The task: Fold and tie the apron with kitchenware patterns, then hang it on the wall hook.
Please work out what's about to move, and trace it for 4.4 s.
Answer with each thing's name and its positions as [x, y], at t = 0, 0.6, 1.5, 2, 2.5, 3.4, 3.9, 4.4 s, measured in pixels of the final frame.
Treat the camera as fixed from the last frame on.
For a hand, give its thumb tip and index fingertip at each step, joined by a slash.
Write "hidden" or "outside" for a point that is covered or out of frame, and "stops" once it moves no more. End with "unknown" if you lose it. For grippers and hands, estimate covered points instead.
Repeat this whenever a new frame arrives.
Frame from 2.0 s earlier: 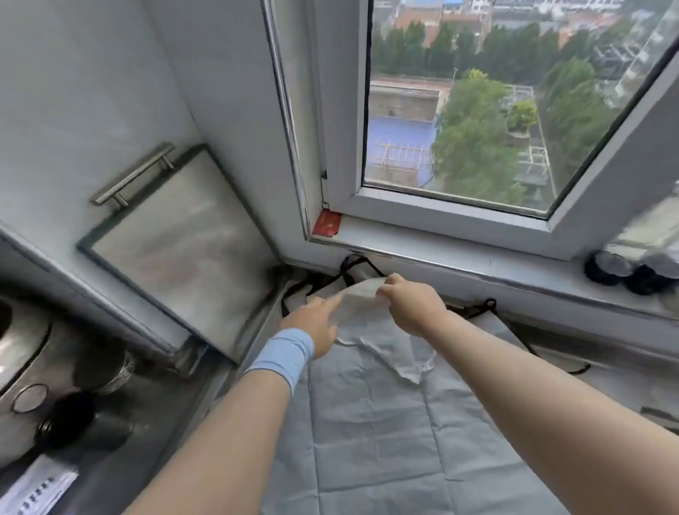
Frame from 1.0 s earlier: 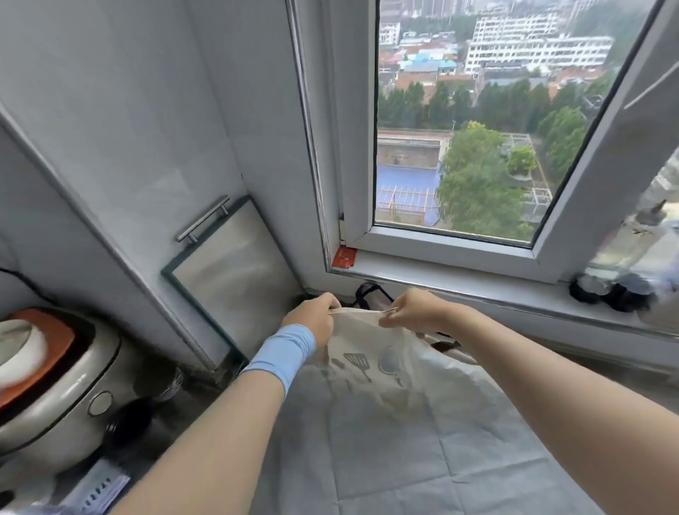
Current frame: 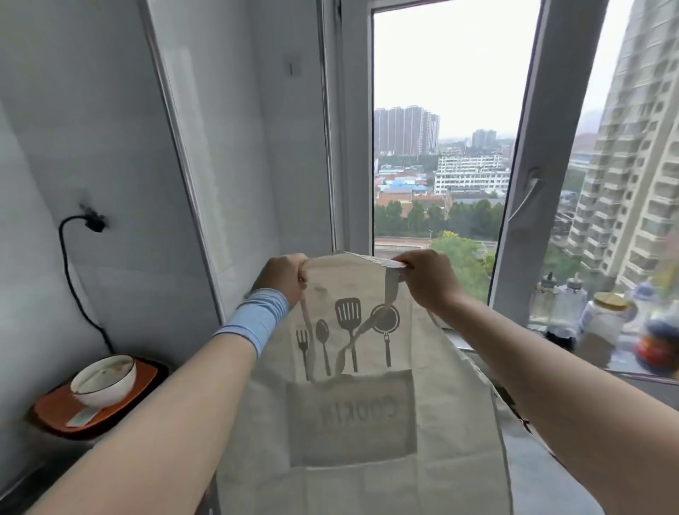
beige apron with kitchenware print: [355, 409] [378, 358] [370, 335] [381, 415] [381, 433] [380, 439] [376, 421] [392, 468]
left hand: [299, 280]/[307, 274] [302, 226]/[314, 220] [331, 233]/[332, 234] [345, 344]/[333, 312] [389, 493]/[368, 474] [365, 492]/[361, 470] [345, 451]/[344, 461] [367, 493]/[365, 504]
right hand: [406, 272]/[391, 271] [418, 233]/[409, 239] [418, 229]/[412, 230] [383, 351]/[386, 310] [389, 488]/[383, 461] [408, 472]/[396, 450] [405, 441]/[404, 438] [424, 479]/[438, 499]

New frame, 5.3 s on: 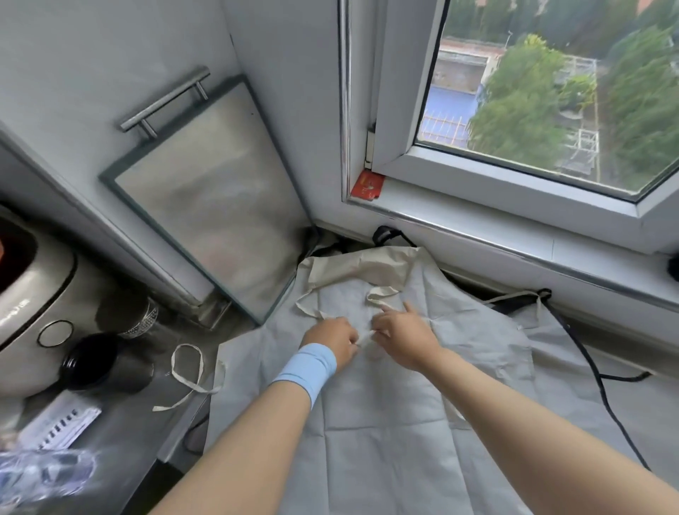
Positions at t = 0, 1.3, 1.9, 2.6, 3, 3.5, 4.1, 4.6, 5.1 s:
beige apron with kitchenware print: [382, 409] [389, 429] [409, 417] [431, 413] [415, 413] [409, 421] [409, 408] [413, 371] [398, 393]
left hand: [359, 342]/[356, 339] [351, 313]/[363, 302] [349, 321]/[355, 303] [351, 286]/[360, 288] [332, 291]/[339, 274] [358, 331]/[338, 322] [338, 291]/[348, 278] [339, 287]/[343, 259] [261, 399]/[258, 374]
right hand: [377, 331]/[376, 337] [447, 307]/[445, 323] [459, 297]/[450, 275] [509, 306]/[499, 290] [447, 352]/[434, 326] [427, 375]/[417, 332] [440, 301]/[426, 278] [420, 303]/[405, 277] [358, 431]/[349, 400]

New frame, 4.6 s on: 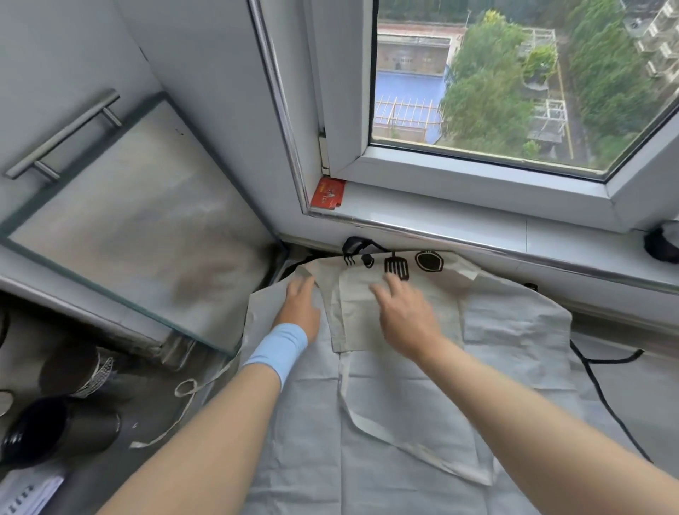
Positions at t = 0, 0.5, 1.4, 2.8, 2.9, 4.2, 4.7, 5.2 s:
beige apron with kitchenware print: [398, 388] [383, 416] [390, 473] [430, 443] [427, 446] [397, 444] [418, 451] [417, 443]
left hand: [311, 306]/[311, 275] [237, 443]/[233, 414] outside/[257, 458] [364, 465]/[362, 446] [365, 429]/[370, 419] [351, 348]/[336, 351] [339, 337]/[346, 312] [378, 373]/[381, 344]
right hand: [397, 314]/[378, 287] [344, 465]/[333, 430] outside/[333, 508] [436, 463]/[435, 455] [435, 424]/[428, 411] [370, 383]/[376, 381] [432, 354]/[440, 322] [402, 374]/[399, 370]

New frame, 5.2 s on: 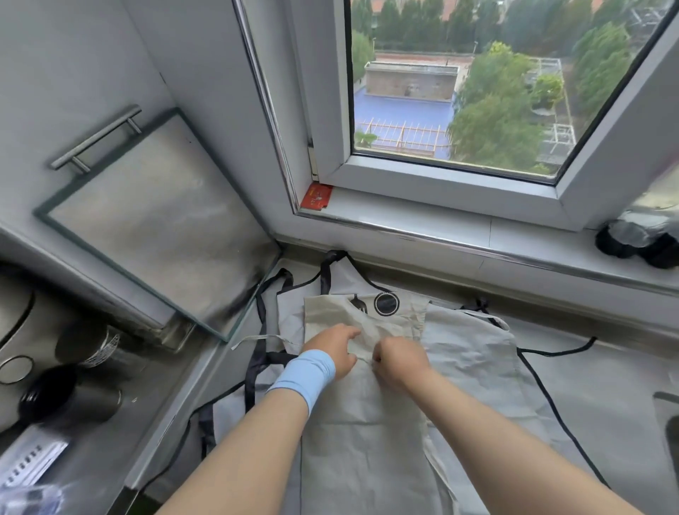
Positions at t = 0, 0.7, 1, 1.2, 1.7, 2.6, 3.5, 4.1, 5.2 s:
beige apron with kitchenware print: [387, 419] [375, 393] [381, 393] [398, 411] [417, 441] [397, 483] [339, 503] [365, 463] [365, 402]
left hand: [353, 354]/[359, 330] [314, 259]/[321, 238] [341, 301]/[349, 284] [370, 304]/[378, 293] [470, 469]/[462, 452] [437, 466]/[433, 449] [278, 478]/[287, 473] [361, 366]/[367, 348] [385, 295]/[383, 292]
right hand: [377, 358]/[375, 355] [403, 288]/[402, 291] [404, 296]/[402, 286] [445, 310]/[432, 304] [544, 487]/[542, 486] [457, 472]/[450, 464] [342, 512]/[336, 467] [418, 362]/[408, 350] [379, 309]/[381, 311]

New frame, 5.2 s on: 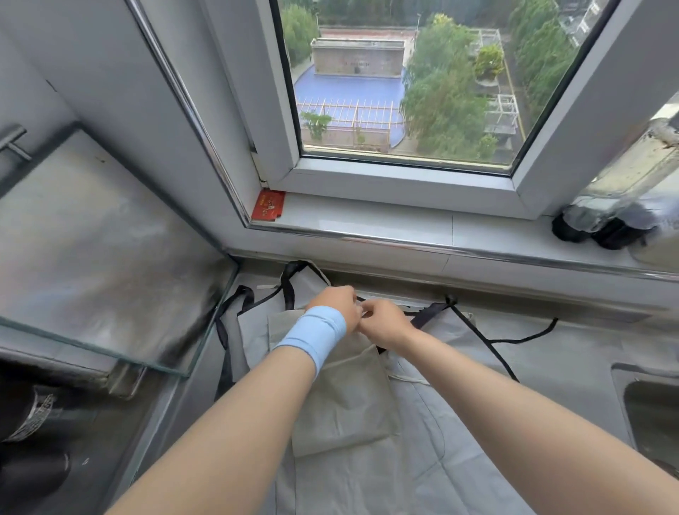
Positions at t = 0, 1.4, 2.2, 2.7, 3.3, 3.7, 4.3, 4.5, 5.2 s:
beige apron with kitchenware print: [345, 425] [331, 428] [329, 434] [338, 454] [328, 480] outside outside outside [344, 429]
left hand: [353, 307]/[351, 303] [229, 311]/[242, 309] [280, 374]/[287, 350] [327, 514]/[334, 494] outside outside outside [282, 481]/[299, 472] [333, 437]/[324, 391]
right hand: [349, 323]/[351, 325] [338, 324]/[325, 317] [340, 379]/[331, 348] [381, 486]/[375, 472] outside outside outside [419, 489]/outside [380, 392]/[382, 350]

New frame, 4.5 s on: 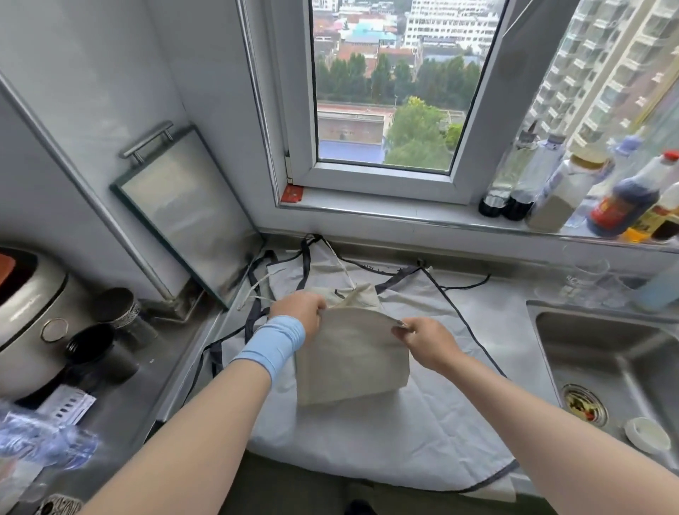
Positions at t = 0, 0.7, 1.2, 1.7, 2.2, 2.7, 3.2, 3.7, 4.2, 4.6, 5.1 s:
beige apron with kitchenware print: [351, 350] [345, 333] [338, 330] [338, 327] [340, 361] [338, 358] [333, 365] [332, 362] [326, 348] stops
left hand: [315, 311]/[324, 313] [338, 337]/[331, 312] [326, 352]/[331, 343] [317, 368]/[334, 343] [316, 361]/[305, 366] [314, 350]/[322, 327] [325, 383]/[321, 363] [312, 382]/[314, 370] [301, 353]/[293, 361] [301, 346]/[287, 345] [328, 359]/[327, 355]
right hand: [395, 329]/[408, 344] [370, 309]/[371, 283] [362, 368]/[354, 345] [373, 358]/[372, 359] [378, 349]/[387, 350] [357, 333]/[365, 328] [348, 366]/[342, 346] [361, 386]/[354, 365] [351, 330]/[362, 330] [347, 328]/[354, 325] [355, 335]/[348, 334]

